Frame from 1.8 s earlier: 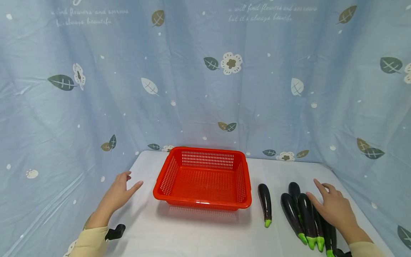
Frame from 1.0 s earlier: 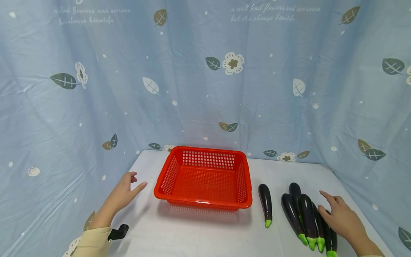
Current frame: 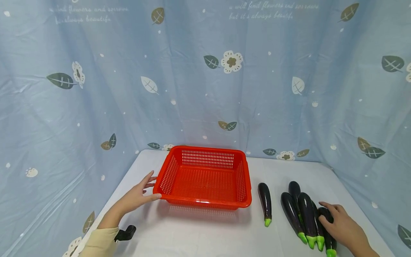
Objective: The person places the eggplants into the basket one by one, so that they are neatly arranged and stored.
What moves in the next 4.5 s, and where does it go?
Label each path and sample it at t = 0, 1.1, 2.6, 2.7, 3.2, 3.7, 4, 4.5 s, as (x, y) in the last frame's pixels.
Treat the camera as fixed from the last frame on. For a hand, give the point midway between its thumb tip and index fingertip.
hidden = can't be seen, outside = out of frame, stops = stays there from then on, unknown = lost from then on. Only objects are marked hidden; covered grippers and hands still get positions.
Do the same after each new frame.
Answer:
dark purple eggplant with green stem: (328, 231) (327, 231) (324, 225) (324, 224) (323, 222) (321, 217) (319, 216) (317, 212)
left hand: (154, 184) (163, 185) stops
right hand: (321, 213) (322, 214) (322, 206) (322, 206) (321, 204) (318, 200) (317, 198) (315, 195)

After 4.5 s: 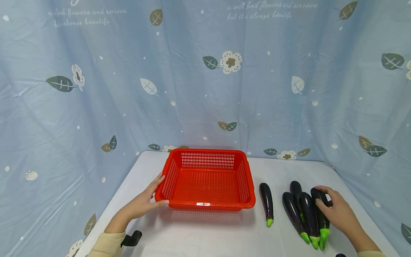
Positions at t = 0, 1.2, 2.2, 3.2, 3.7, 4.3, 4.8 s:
dark purple eggplant with green stem: (320, 212) (303, 199) (290, 194) (278, 191) (274, 189) (266, 184) (260, 182)
right hand: (318, 195) (298, 184) (285, 177) (274, 176) (269, 173) (261, 168) (254, 166)

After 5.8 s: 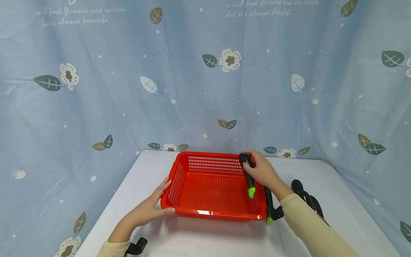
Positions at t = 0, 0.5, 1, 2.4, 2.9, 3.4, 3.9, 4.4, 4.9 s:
dark purple eggplant with green stem: (249, 175) (242, 171) (234, 172) (220, 180) (213, 181) (208, 180) (203, 180) (200, 181) (197, 185)
right hand: (242, 160) (236, 156) (229, 157) (213, 167) (207, 169) (202, 168) (195, 169) (192, 170) (189, 175)

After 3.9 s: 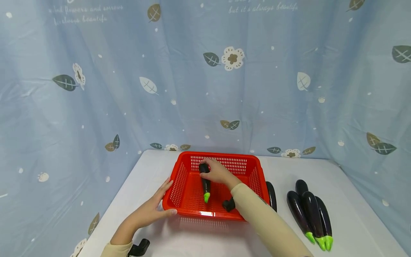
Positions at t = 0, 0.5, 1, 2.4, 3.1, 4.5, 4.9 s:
dark purple eggplant with green stem: (205, 182) (203, 183) (199, 187) (189, 190) stops
right hand: (198, 171) (195, 172) (192, 176) (186, 179) (191, 179) (203, 178) (205, 177)

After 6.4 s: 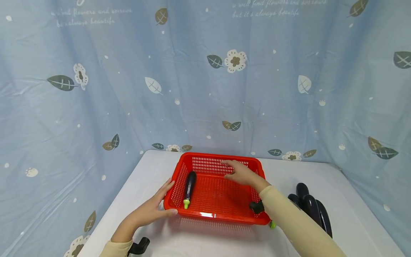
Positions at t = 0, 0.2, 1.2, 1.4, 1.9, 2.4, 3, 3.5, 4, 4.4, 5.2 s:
right hand: (221, 171) (223, 170) (235, 163) (238, 163) (248, 162) (255, 162) (264, 168) (272, 171) (281, 175) (290, 178) (302, 183)

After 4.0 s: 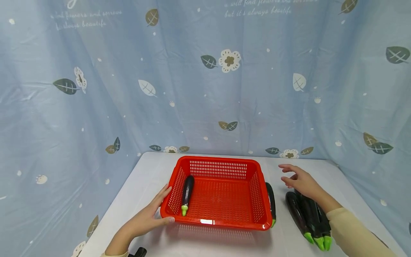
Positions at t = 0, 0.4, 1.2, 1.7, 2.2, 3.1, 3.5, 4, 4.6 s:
right hand: (279, 174) (288, 176) (300, 181) (307, 185) (312, 192) (308, 201) stops

